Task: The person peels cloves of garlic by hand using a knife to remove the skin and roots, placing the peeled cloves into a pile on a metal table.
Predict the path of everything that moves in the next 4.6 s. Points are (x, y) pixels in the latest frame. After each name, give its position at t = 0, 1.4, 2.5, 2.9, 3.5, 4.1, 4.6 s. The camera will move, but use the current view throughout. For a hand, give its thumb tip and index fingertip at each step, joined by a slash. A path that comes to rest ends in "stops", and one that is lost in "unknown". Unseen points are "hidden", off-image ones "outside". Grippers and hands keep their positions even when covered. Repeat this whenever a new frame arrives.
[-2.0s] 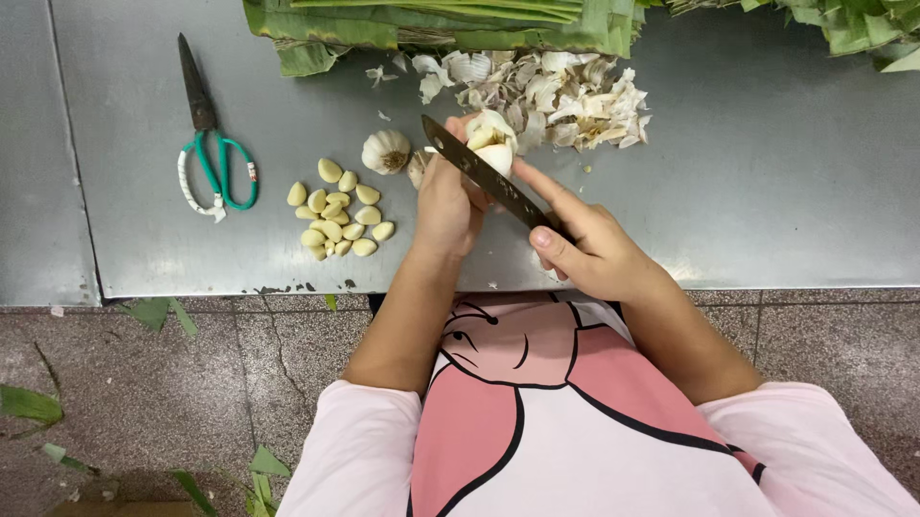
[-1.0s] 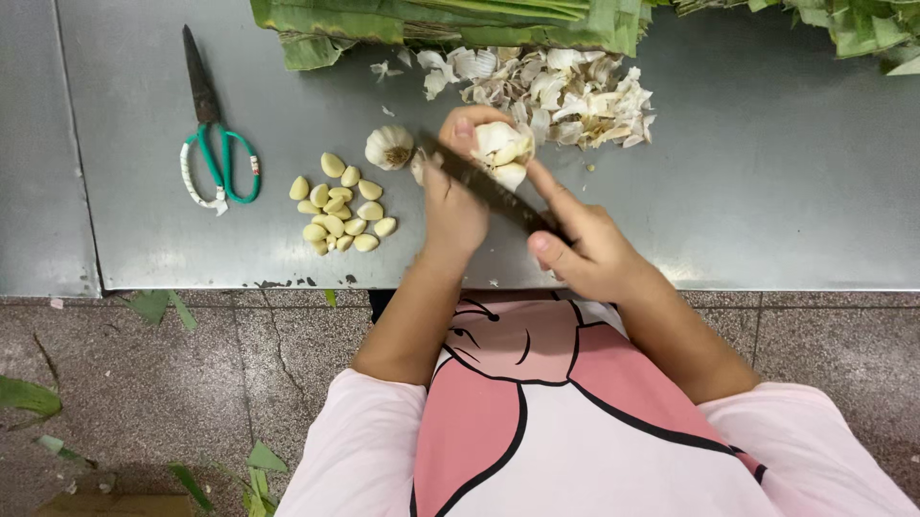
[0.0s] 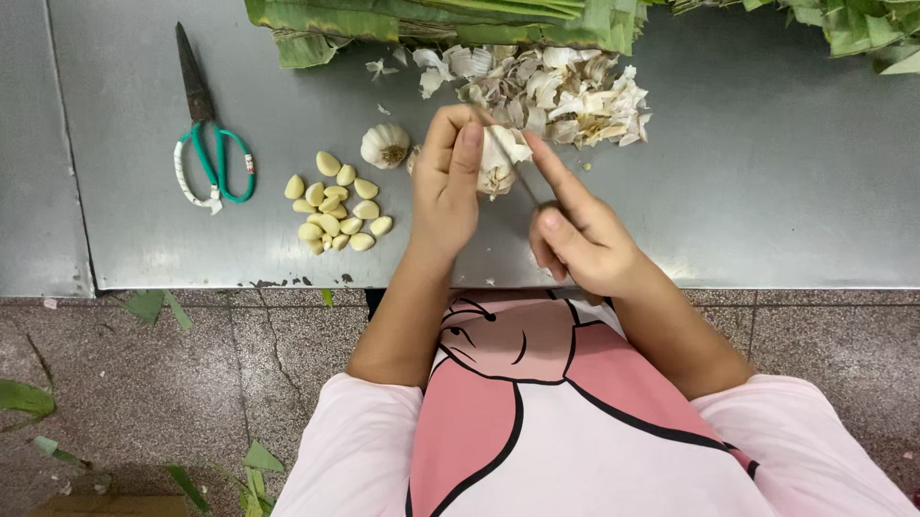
large knife with wooden handle: (520, 180) (533, 161) (523, 172) (508, 137) (533, 157) (572, 153) (489, 188)
opened garlic bulb: (500, 158) (496, 148) (489, 146) (489, 159) (513, 137) (492, 136) (487, 160)
left hand: (470, 128)/(489, 136) (465, 130)/(490, 119) (454, 134)/(479, 109) (466, 131)/(493, 132) (480, 115)/(499, 111) (448, 113)/(487, 103) (456, 125)/(496, 125)
right hand: (547, 215)/(534, 143) (543, 181)/(527, 128) (533, 188)/(531, 126) (522, 175)/(526, 125) (547, 203)/(553, 124) (567, 166)/(581, 100) (523, 220)/(517, 144)

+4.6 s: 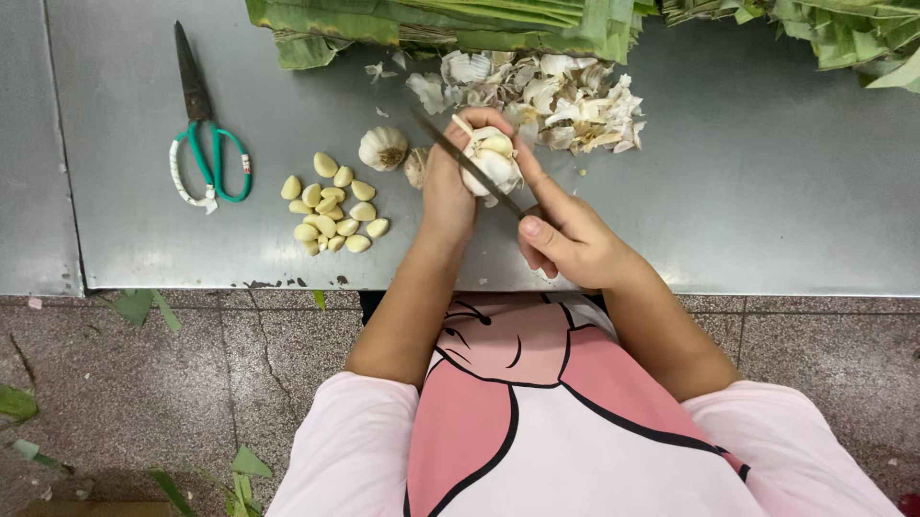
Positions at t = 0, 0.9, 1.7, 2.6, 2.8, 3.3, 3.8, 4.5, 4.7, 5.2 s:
large knife with wooden handle: (492, 188) (485, 213) (495, 219) (499, 177) (529, 158) (542, 172) (532, 161) (510, 171) (510, 171) (595, 132)
opened garlic bulb: (490, 161) (489, 177) (484, 174) (483, 170) (497, 154) (524, 116) stops
pale garlic clove: hidden hidden hidden (503, 152) (522, 114) (536, 137) (501, 137) (505, 140) (506, 143) (516, 169)
left hand: (460, 125)/(499, 127) (462, 144)/(503, 150) (465, 139)/(507, 159) (443, 133)/(493, 136) (457, 132)/(496, 115) (519, 155)/(512, 136) (507, 152)/(508, 125) (493, 144)/(504, 127) (494, 140)/(505, 130) (508, 163)/(528, 146)
right hand: (525, 220)/(519, 145) (521, 251)/(515, 163) (533, 253)/(542, 151) (519, 210)/(517, 141) (540, 184)/(535, 122) (552, 181)/(536, 147) (544, 201)/(555, 123) (527, 211)/(526, 142) (534, 210)/(523, 148) (610, 140)/(586, 95)

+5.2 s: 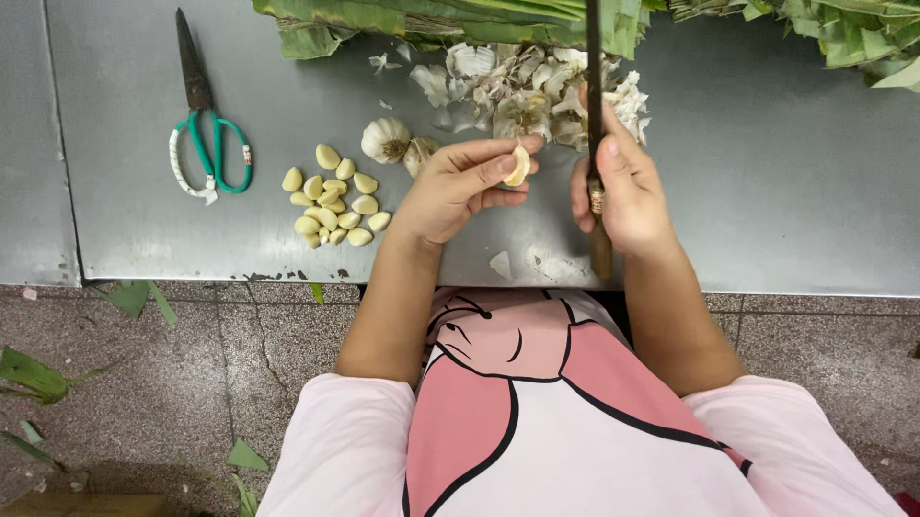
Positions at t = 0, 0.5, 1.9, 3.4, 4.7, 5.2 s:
large knife with wooden handle: (595, 129) (546, 175) (560, 157) (530, 165) (557, 175) (568, 132)
pale garlic clove: (516, 165) (516, 145) (507, 129) (344, 171) stops
small yellowish garlic clove: hidden hidden hidden (514, 157) (531, 156) (547, 122)
left hand: (508, 160)/(529, 143) (503, 153)/(501, 137) (506, 141)/(502, 118) (518, 182)/(512, 134) (522, 166)/(531, 150) (501, 134)/(508, 108)
right hand: (610, 137)/(587, 92) (556, 187)/(532, 139) (570, 173)/(563, 115) (555, 192)/(525, 147) (565, 186)/(542, 148) (574, 129)/(555, 94)

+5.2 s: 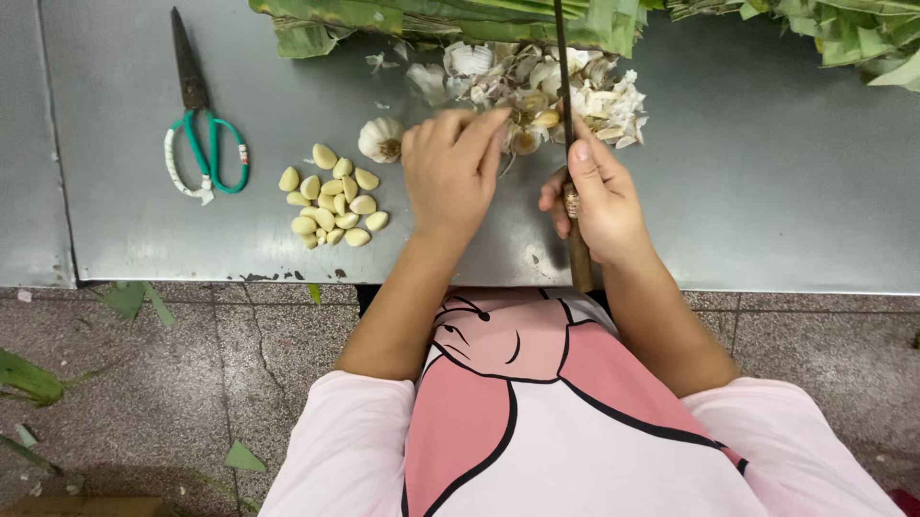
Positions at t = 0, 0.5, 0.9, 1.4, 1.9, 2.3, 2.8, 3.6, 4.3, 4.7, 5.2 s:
large knife with wooden handle: (568, 129) (544, 139) (529, 144) (532, 143) (555, 141) (517, 156) (507, 155) (541, 159) (525, 170) (555, 151) (525, 157)
small yellowish garlic clove: (546, 119) (526, 136) (496, 120) (517, 135) (504, 123) (511, 125) (511, 135) (509, 152) (512, 153) (509, 141) (526, 140)
left hand: (501, 131)/(507, 105) (527, 148)/(525, 118) (497, 129)/(495, 97) (515, 146)/(505, 122) (492, 133)/(507, 112) (503, 157)/(506, 126) (501, 159)/(501, 128) (509, 168)/(508, 141) (508, 169)/(512, 134) (509, 160)/(509, 125) (504, 150)/(514, 123)
right hand: (574, 126)/(555, 91) (566, 157)/(534, 123) (551, 169)/(523, 130) (556, 170)/(526, 130) (567, 159)/(552, 118) (525, 196)/(525, 131) (510, 197)/(520, 131) (574, 167)/(532, 189) (547, 201)/(521, 148) (586, 166)/(535, 143) (545, 200)/(533, 143)

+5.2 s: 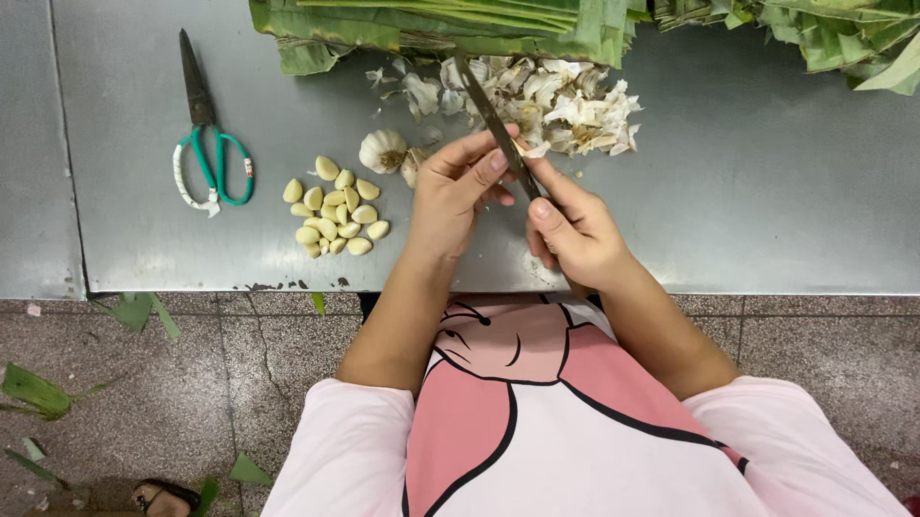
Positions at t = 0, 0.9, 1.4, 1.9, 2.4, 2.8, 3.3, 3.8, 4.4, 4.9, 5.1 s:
large knife with wooden handle: (517, 164) (550, 160) (588, 132) (573, 135) (584, 136) (507, 177) (494, 211) (514, 218) (535, 175) (509, 202) (516, 186)
opened garlic bulb: (523, 124) (523, 124) (523, 124) (523, 124) (513, 130) (488, 166) (492, 190) (506, 197) (516, 179) (509, 192) (510, 180)
small yellowish garlic clove: (517, 148) (509, 154) (311, 216) (312, 206) (314, 195) stops
left hand: (497, 157)/(506, 132) (504, 162)/(495, 113) (316, 205)/(314, 177) (365, 189)/(362, 164) (510, 156)/(513, 109) (451, 138)/(488, 136) (480, 141)/(520, 127) (491, 153)/(528, 129) (474, 154)/(496, 153) (492, 146)/(519, 142) (481, 140)/(504, 148)
right hand: (538, 205)/(525, 150) (563, 175)/(548, 136) (608, 130)/(597, 92) (584, 146)/(593, 96) (582, 163)/(570, 121) (529, 216)/(525, 147) (529, 244)/(510, 174) (543, 242)/(506, 181) (567, 202)/(524, 149) (541, 234)/(516, 171) (542, 219)/(520, 159)

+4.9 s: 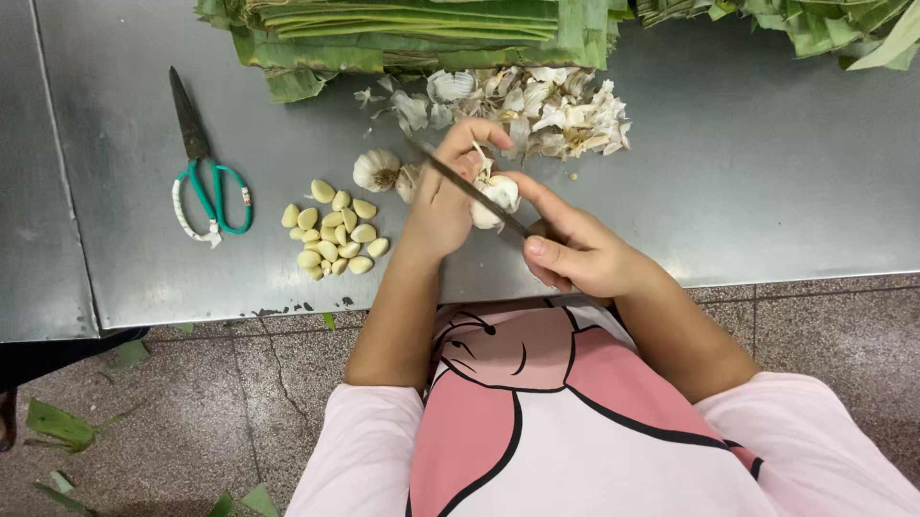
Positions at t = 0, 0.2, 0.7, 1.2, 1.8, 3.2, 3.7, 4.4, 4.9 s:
large knife with wooden handle: (496, 210) (502, 194) (538, 159) (528, 169) (558, 140) (498, 175) (492, 183) (517, 164) (544, 151)
deep yellow garlic clove: hidden hidden (504, 171) (498, 174) (522, 178) (501, 158) (500, 162) (499, 168) (494, 155)
left hand: (475, 156)/(501, 150) (464, 152)/(488, 157) (449, 186)/(475, 178) (488, 200)/(489, 155) (511, 193)/(507, 176) (488, 181)/(481, 154) (484, 192)/(477, 190) (498, 178)/(487, 160) (492, 167)/(490, 141)
right hand: (529, 240)/(502, 179) (529, 225)/(505, 166) (581, 192)/(518, 200) (550, 157)/(552, 237) (521, 188)/(527, 146) (515, 210)/(512, 145) (516, 220)/(500, 174) (540, 180)/(511, 167) (557, 157)/(543, 116)

